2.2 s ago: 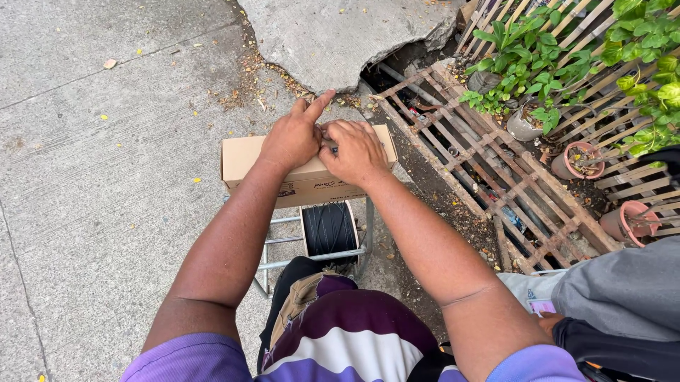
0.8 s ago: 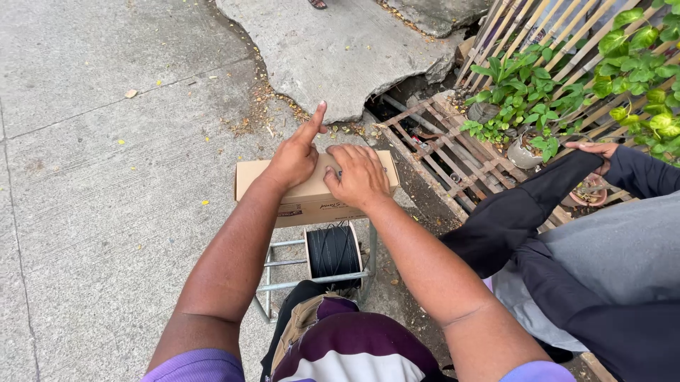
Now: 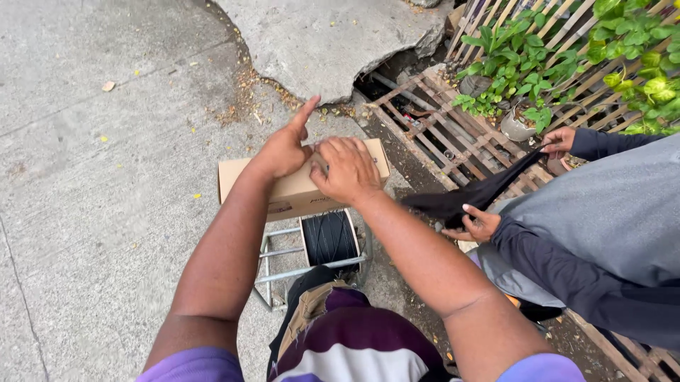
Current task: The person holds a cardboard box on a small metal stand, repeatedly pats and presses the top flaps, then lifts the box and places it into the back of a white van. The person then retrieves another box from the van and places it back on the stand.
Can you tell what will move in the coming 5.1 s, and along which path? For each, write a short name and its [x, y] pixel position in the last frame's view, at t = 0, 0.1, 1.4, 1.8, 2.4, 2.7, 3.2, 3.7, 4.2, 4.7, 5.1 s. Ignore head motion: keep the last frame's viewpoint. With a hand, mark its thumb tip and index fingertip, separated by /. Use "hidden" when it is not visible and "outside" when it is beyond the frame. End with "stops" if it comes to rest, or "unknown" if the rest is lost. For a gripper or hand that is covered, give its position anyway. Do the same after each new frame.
left hand: [311, 151]/[316, 93] [311, 153]/[317, 98] [313, 140]/[317, 102] [312, 133]/[315, 102] [321, 116]/[316, 100] [329, 119]/[318, 106] [303, 108]/[305, 105] [311, 111]/[306, 100] [324, 125]/[306, 108] stops
right hand: [314, 164]/[321, 150] [316, 164]/[323, 150] [299, 180]/[319, 148] [299, 204]/[317, 145] [299, 207]/[317, 153] [297, 207]/[316, 153] [298, 208]/[317, 150] [297, 206]/[317, 153] [295, 207]/[310, 146] [295, 207]/[311, 139] [296, 209]/[311, 140]

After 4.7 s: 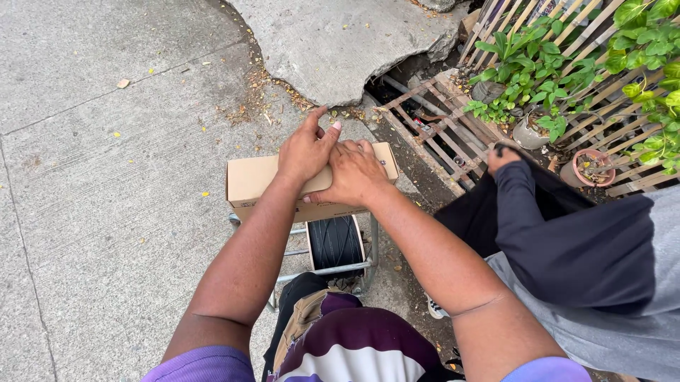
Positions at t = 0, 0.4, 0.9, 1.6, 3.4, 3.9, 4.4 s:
brown cardboard box with handwriting: [312, 183] [311, 183] [311, 183] [312, 181] hidden [355, 154] [365, 171]
left hand: [339, 127]/[323, 108] [339, 128]/[322, 108] [338, 128]/[319, 108] [325, 120]/[309, 101] unknown

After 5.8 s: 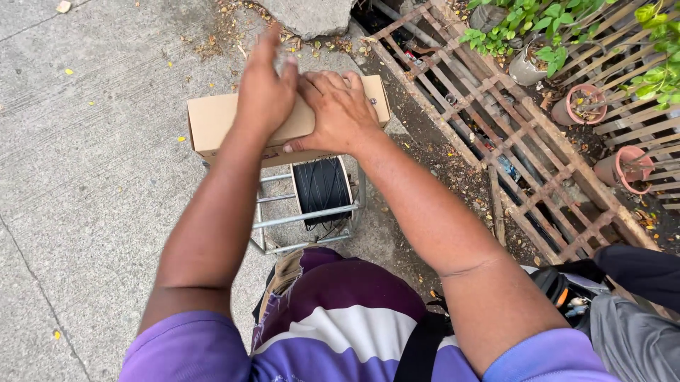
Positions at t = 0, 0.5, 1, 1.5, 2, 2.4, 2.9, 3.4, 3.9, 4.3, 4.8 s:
brown cardboard box with handwriting: [289, 121] [281, 105] [295, 111] [355, 228] outside outside [409, 351] [331, 317] [325, 302] [336, 343] outside
left hand: [285, 61]/[269, 24] [294, 150]/[280, 63] [302, 150]/[294, 67] [306, 218]/[350, 169] [351, 350]/[397, 298] outside [330, 321]/[362, 281] [300, 267]/[336, 207] [290, 247]/[311, 203] [297, 304]/[347, 254] outside
right hand: [286, 157]/[300, 74] [281, 135]/[298, 62] [320, 181]/[340, 152] [350, 311]/[380, 278] outside outside outside/[417, 361] [341, 328]/[386, 280] [359, 356]/[389, 311] outside/[397, 366] outside

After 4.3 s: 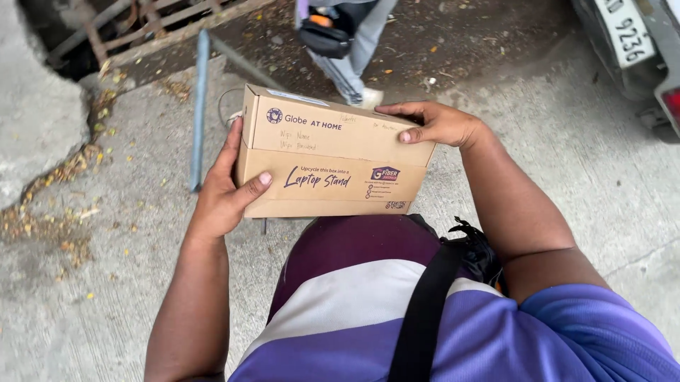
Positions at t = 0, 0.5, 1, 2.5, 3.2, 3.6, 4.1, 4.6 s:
brown cardboard box with handwriting: [334, 155] [481, 117] [648, 21] outside outside outside outside outside
left hand: [275, 178]/[242, 120] [457, 114]/[441, 47] [643, 40]/outside outside outside outside outside outside
right hand: [400, 137]/[381, 109] [544, 112]/[552, 92] outside outside outside outside outside outside

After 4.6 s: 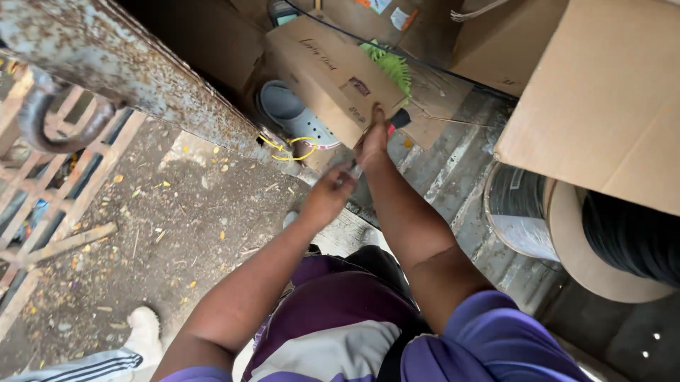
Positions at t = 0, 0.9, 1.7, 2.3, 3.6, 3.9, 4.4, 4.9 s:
brown cardboard box with handwriting: [336, 81] [363, 52] [363, 52] [363, 52] [363, 52] [363, 52] hidden hidden
brown cardboard box with barcode label: [207, 48] outside outside outside outside outside outside outside
left hand: [350, 180]/[345, 164] [301, 194]/[302, 195] [297, 191]/[300, 193] [311, 201]/[311, 201] outside outside outside outside
right hand: [384, 107]/[371, 103] [248, 24]/[264, 44] outside/[276, 10] [323, 32]/[292, 41] [217, 381]/[178, 364] outside outside outside

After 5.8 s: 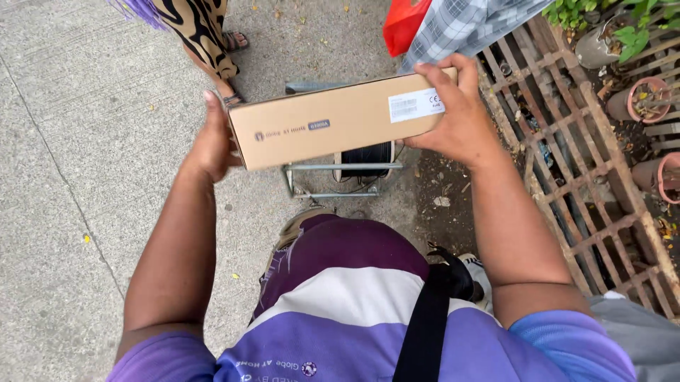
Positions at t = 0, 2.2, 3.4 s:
brown cardboard box with barcode label: [342, 119] [373, 124] [392, 125]
left hand: [211, 93]/[248, 99] [395, 155]/[443, 136] [413, 155]/[463, 136]

